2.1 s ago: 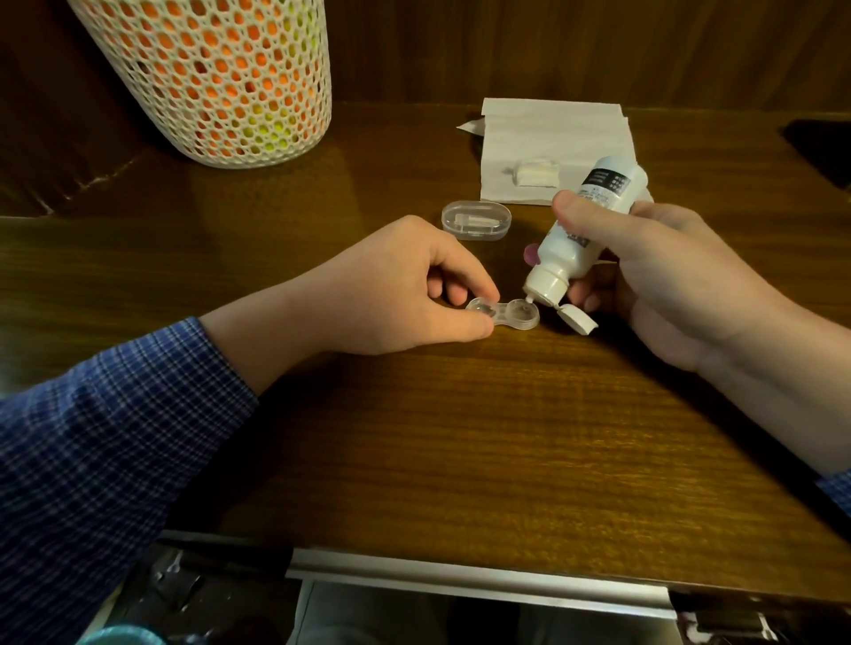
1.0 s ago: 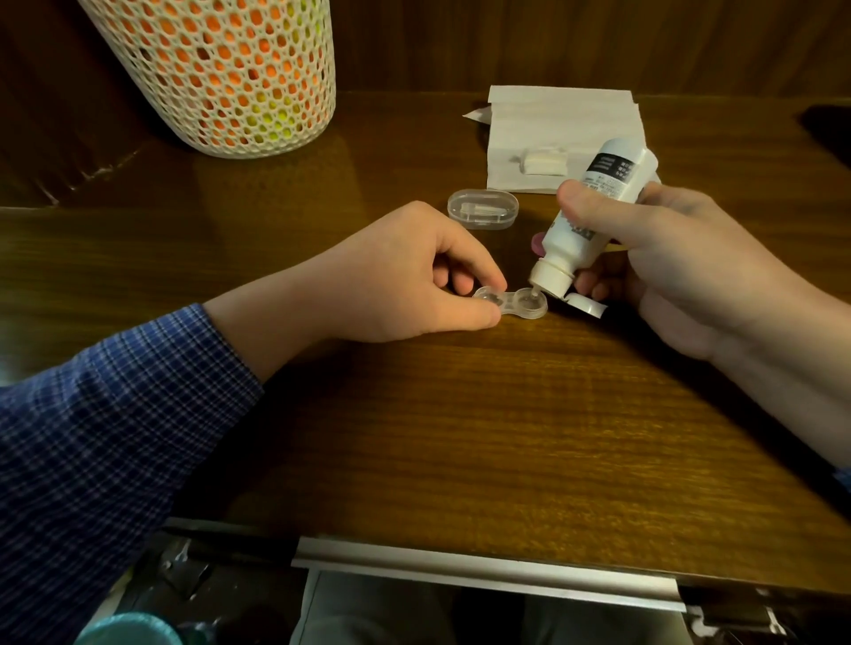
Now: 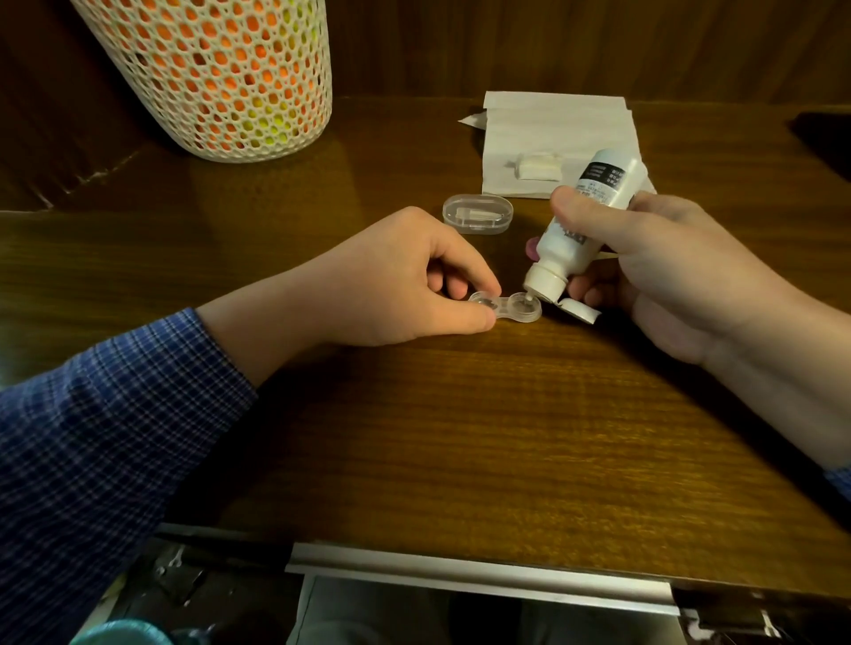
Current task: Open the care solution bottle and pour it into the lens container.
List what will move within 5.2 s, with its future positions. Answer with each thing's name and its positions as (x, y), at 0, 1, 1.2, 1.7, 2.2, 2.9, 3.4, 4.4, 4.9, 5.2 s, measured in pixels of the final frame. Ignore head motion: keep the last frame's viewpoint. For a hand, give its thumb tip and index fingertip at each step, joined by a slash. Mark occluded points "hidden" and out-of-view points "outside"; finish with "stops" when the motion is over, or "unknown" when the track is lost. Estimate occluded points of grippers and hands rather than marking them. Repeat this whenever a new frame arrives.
white care solution bottle: (585, 221) (586, 219) (586, 217) (593, 219) (585, 221) (590, 218) (605, 211) (599, 219) stops
left hand: (492, 317)/(510, 302) (493, 320)/(509, 302) (495, 317)/(511, 302) (493, 316)/(513, 300) (494, 316)/(511, 300) (496, 322)/(510, 305) (497, 363)/(497, 330) (521, 319)/(528, 251) (518, 317)/(522, 258) (516, 320)/(520, 272)
right hand: (546, 186)/(549, 202) (548, 187)/(547, 200) (547, 186)/(549, 198) (558, 172)/(557, 203) (551, 182)/(549, 210) (555, 178)/(552, 209) (574, 163)/(572, 204) (562, 186)/(559, 209) (562, 179)/(564, 198) (561, 180)/(558, 201)

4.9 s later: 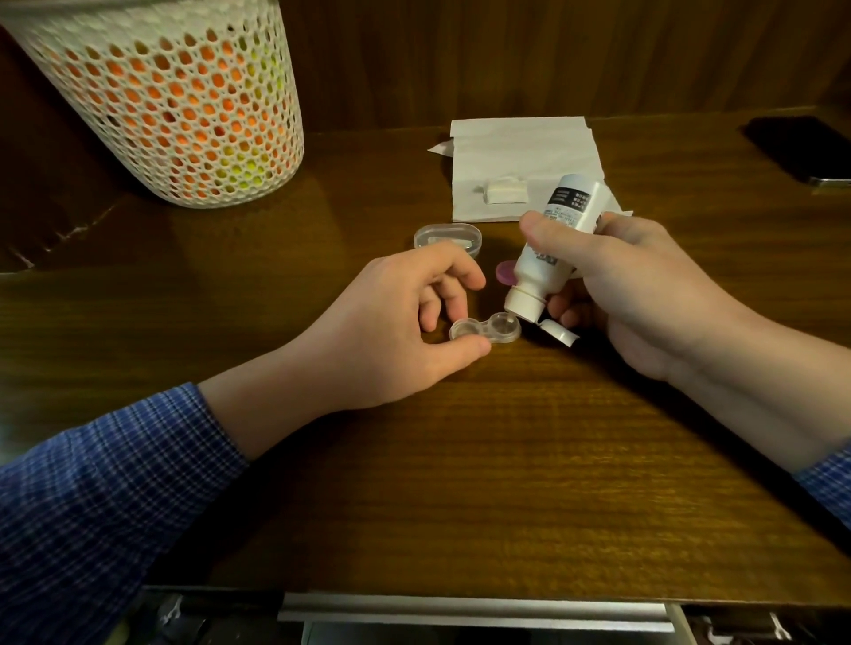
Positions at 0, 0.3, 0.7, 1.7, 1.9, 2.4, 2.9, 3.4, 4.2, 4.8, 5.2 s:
left hand: (490, 344)/(490, 286) (488, 347)/(489, 299) (492, 345)/(492, 320) stops
right hand: (519, 210)/(524, 226) (518, 211)/(520, 229) (517, 208)/(518, 223) (510, 221)/(517, 231) (511, 222)/(516, 230) (508, 225)/(513, 227) stops

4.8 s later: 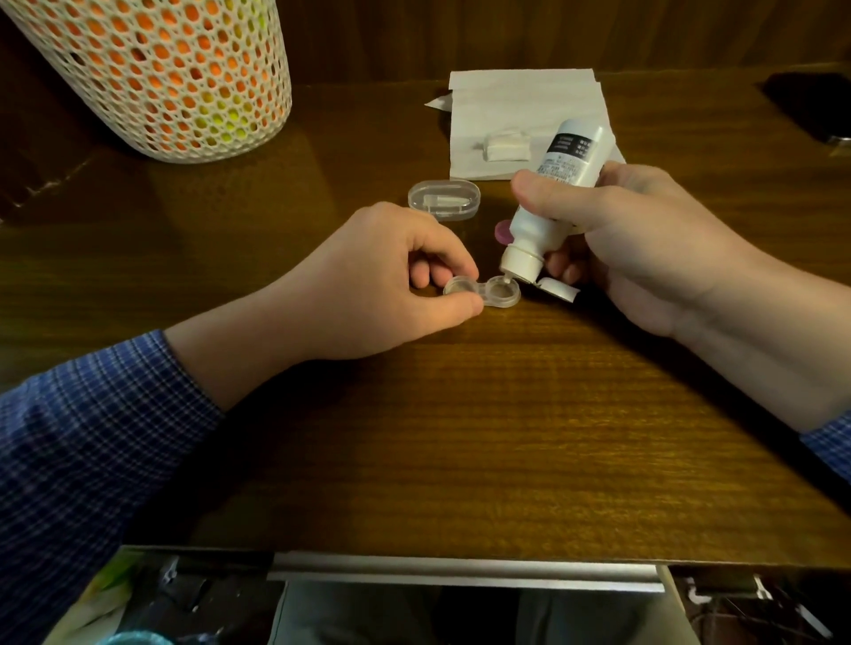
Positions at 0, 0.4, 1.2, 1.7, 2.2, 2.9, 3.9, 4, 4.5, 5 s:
white care solution bottle: (556, 198) (557, 196) (558, 187) (554, 192) (553, 193) (553, 191) (638, 130) (660, 117) (697, 90) (632, 70)
left hand: (481, 302)/(487, 289) (481, 304)/(488, 286) (478, 304)/(488, 286) (480, 298)/(488, 286) (478, 300)/(489, 286) (481, 303)/(487, 288) (544, 207)/(582, 105) (589, 185)/(640, 91) (668, 136)/(669, 80) (627, 93)/(598, 98)
right hand: (507, 182)/(518, 186) (508, 181)/(512, 182) (508, 182)/(507, 174) (510, 178)/(512, 189) (506, 182)/(511, 186) (505, 182)/(512, 179) (598, 108)/(558, 185) (618, 103)/(579, 164) (639, 101)/(622, 162) (676, 6)/outside

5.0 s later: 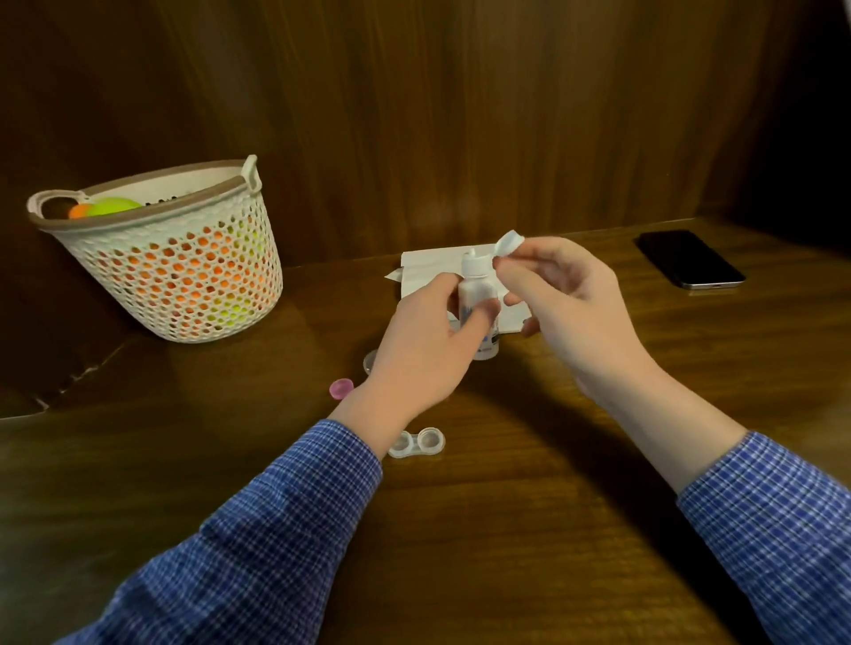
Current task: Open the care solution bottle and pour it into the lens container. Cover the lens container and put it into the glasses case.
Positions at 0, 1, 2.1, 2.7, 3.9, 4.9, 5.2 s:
white care solution bottle: (479, 302) (489, 324) (549, 304) (594, 300) (572, 308) stops
pink round lens cap: (440, 386) (440, 386) (440, 386) hidden (445, 385) (425, 436) (426, 437)
left hand: (495, 298)/(482, 297) (506, 333)/(494, 325) (568, 303)/(542, 307) (606, 285)/(569, 300) (413, 458)/(414, 396) (406, 457)/(415, 437) (408, 453)/(416, 435)
right hand: (502, 260)/(503, 246) (479, 305)/(489, 268) (524, 346)/(539, 315) (567, 332)/(591, 302) (438, 398)/(428, 384) (423, 457)/(415, 440) (425, 455)/(412, 441)

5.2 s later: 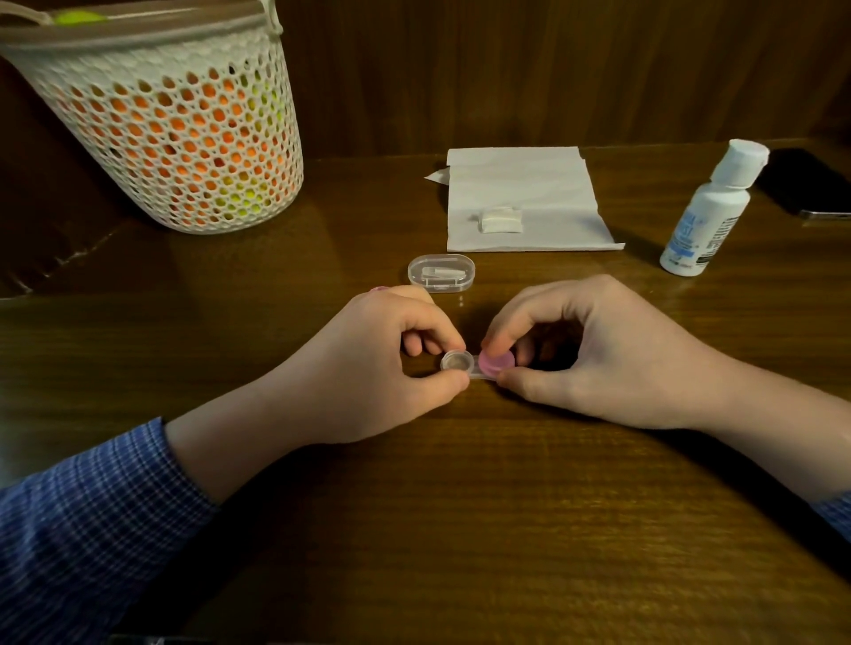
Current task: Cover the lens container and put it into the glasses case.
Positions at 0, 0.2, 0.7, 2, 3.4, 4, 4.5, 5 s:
pink round lens cap: (496, 360) (497, 360) (496, 361) (493, 361) (486, 362) (494, 362) (489, 362) (482, 344)
left hand: (469, 378)/(479, 358) (469, 379)/(478, 360) (468, 380)/(478, 358) (468, 379)/(478, 365) (468, 380)/(473, 363) (466, 380)/(470, 362) (469, 379)/(473, 363) (458, 400)/(469, 362)
right hand: (495, 382)/(481, 363) (500, 382)/(483, 368) (494, 381)/(482, 366) (478, 381)/(495, 373) (473, 384)/(482, 376) (490, 387)/(487, 379) (480, 385)/(482, 378) (484, 366)/(483, 349)

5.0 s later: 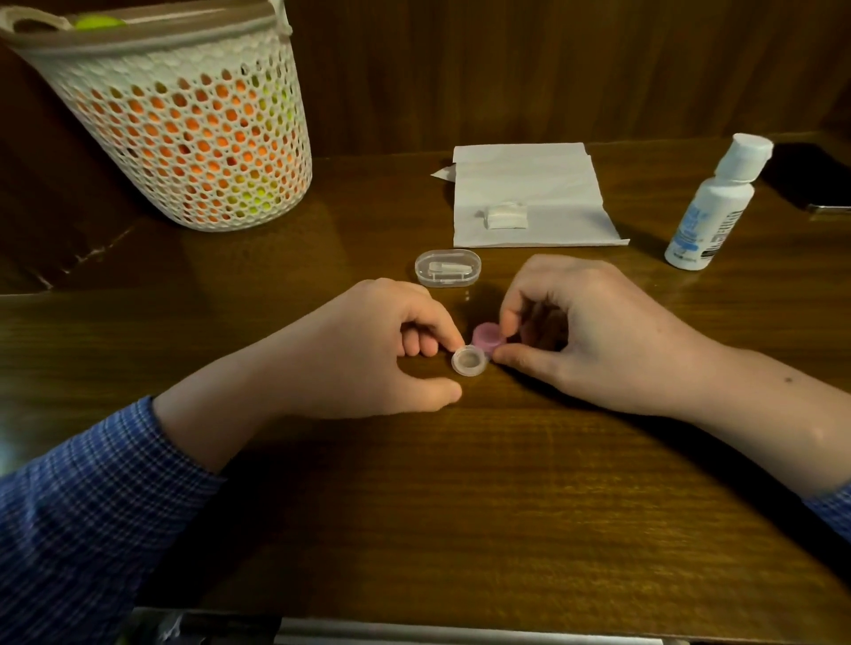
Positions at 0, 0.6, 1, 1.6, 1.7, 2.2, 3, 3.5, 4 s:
clear two-well lens container: (479, 350) (461, 359) (450, 362) (437, 363) stops
pink round lens cap: (488, 336) (445, 350) (433, 357) (419, 362) stops
pink round lens cap: hidden hidden hidden (386, 292) (386, 292) (464, 292) (453, 352) (452, 361) (452, 360)
left hand: (464, 390)/(475, 354) (466, 368)/(466, 310) (454, 372)/(453, 303) (344, 368)/(333, 353) (350, 366)/(339, 356) (420, 367)/(422, 333) (425, 378)/(436, 359) stops
right hand: (490, 357)/(489, 341) (476, 378)/(457, 326) (468, 384)/(449, 311) (385, 298)/(348, 269) (375, 294)/(339, 280) (459, 302)/(439, 283) (460, 368)/(452, 356) (455, 379)/(444, 372) (454, 384)/(452, 375)

